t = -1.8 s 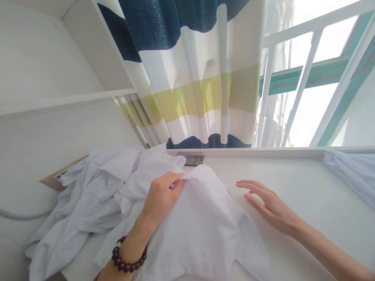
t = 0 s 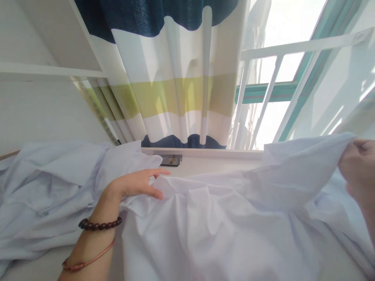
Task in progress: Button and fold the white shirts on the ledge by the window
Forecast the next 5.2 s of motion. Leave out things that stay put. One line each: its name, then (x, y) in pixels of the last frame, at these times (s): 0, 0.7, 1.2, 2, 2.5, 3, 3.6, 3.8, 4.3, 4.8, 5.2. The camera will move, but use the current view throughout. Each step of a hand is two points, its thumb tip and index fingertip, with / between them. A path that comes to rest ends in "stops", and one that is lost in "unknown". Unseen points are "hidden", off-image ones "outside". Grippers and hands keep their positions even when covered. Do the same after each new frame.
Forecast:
white shirt: (226, 222) (216, 211) (232, 216) (243, 201) (223, 209) (225, 203) (213, 202) (213, 205) (219, 220) (203, 205) (210, 217)
left hand: (165, 193)/(171, 177) (177, 182)/(183, 163) (177, 189)/(178, 190) (178, 195)/(182, 185) (185, 183)/(184, 179) (204, 181)/(203, 181) (201, 161)/(198, 145) (209, 163)/(210, 145) (209, 170)/(210, 175) unknown
right hand: (282, 164)/(272, 156) (252, 167)/(259, 177) (267, 164)/(264, 150) unknown

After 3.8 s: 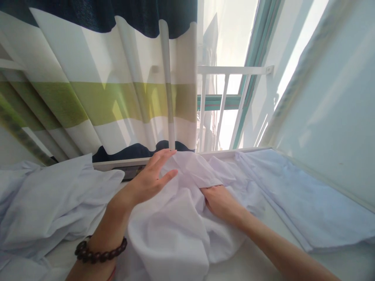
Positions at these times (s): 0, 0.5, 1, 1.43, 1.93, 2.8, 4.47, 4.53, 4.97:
white shirt: (185, 215) (192, 229) (174, 219) (182, 229) (179, 222) (175, 216) (197, 227) (193, 227) (190, 227)
left hand: (177, 172)/(177, 153) (179, 178)/(180, 183) unknown
right hand: (204, 199)/(193, 192) (217, 203)/(223, 202) (213, 171)/(212, 172) (232, 193)/(222, 186) (225, 188)/(220, 185) (211, 175)/(214, 176) (208, 186)/(210, 186) (206, 188)/(208, 188) (205, 190)/(207, 189)

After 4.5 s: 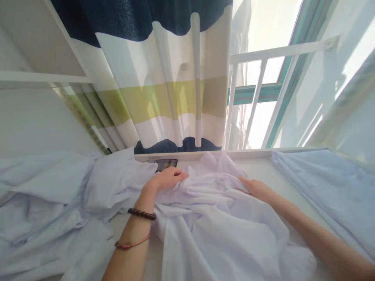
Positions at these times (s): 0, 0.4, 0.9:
white shirt: (223, 222) (218, 221) (215, 221)
left hand: (188, 174)/(177, 183) (140, 179)/(139, 183) (144, 184)/(141, 187)

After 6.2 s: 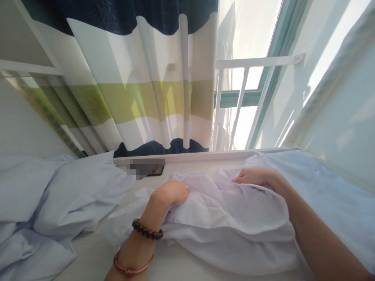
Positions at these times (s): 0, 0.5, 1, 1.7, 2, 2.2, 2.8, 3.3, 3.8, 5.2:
white shirt: (223, 219) (214, 210) (218, 210) (214, 217) (219, 221) (219, 219) (215, 214) (220, 205) (215, 214) (207, 213)
left hand: (189, 190)/(188, 197) (141, 148)/(138, 153) (167, 148)/(156, 137) (204, 252)/(200, 210) (205, 204)/(204, 201) (204, 182)/(204, 174) (187, 177)/(188, 172) (182, 149)/(183, 151) (197, 189)/(195, 178) (206, 178)/(204, 178)
right hand: (232, 184)/(242, 187) (271, 143)/(270, 141) (267, 140)/(264, 134) (246, 240)/(235, 208) (229, 196)/(225, 188) (225, 174)/(227, 165) (247, 170)/(240, 163) (252, 141)/(247, 140) (237, 178)/(236, 169) (236, 160)/(230, 155)

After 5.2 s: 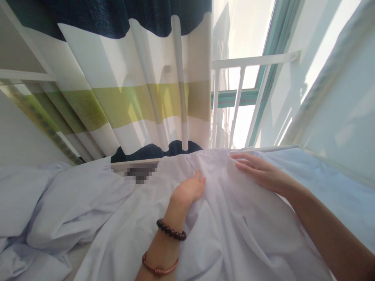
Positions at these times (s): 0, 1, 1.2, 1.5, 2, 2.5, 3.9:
white shirt: (208, 219) (210, 217) (210, 218) (208, 218) (204, 220) (200, 219) (204, 219)
right hand: (236, 163)/(229, 157) (259, 206)/(247, 192) (259, 223)/(245, 203) (293, 277)/(264, 247) (241, 192)/(243, 201) (243, 259)/(236, 241) (242, 179)/(239, 172)

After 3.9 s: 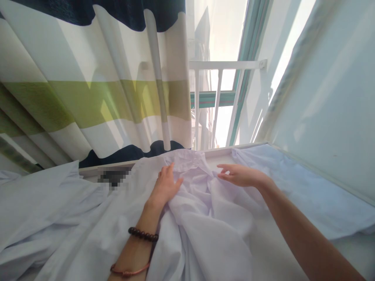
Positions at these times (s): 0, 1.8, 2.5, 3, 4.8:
white shirt: (185, 219) (197, 221) (197, 211) (200, 212) (197, 200)
left hand: (181, 177)/(175, 163) (198, 176)/(196, 182) (176, 162)/(175, 152) (188, 184)/(186, 174) (160, 240)/(167, 225)
right hand: (219, 176)/(218, 170) (218, 171)/(223, 167) (211, 154)/(209, 149) (265, 155)/(263, 156) (226, 226)/(223, 216)

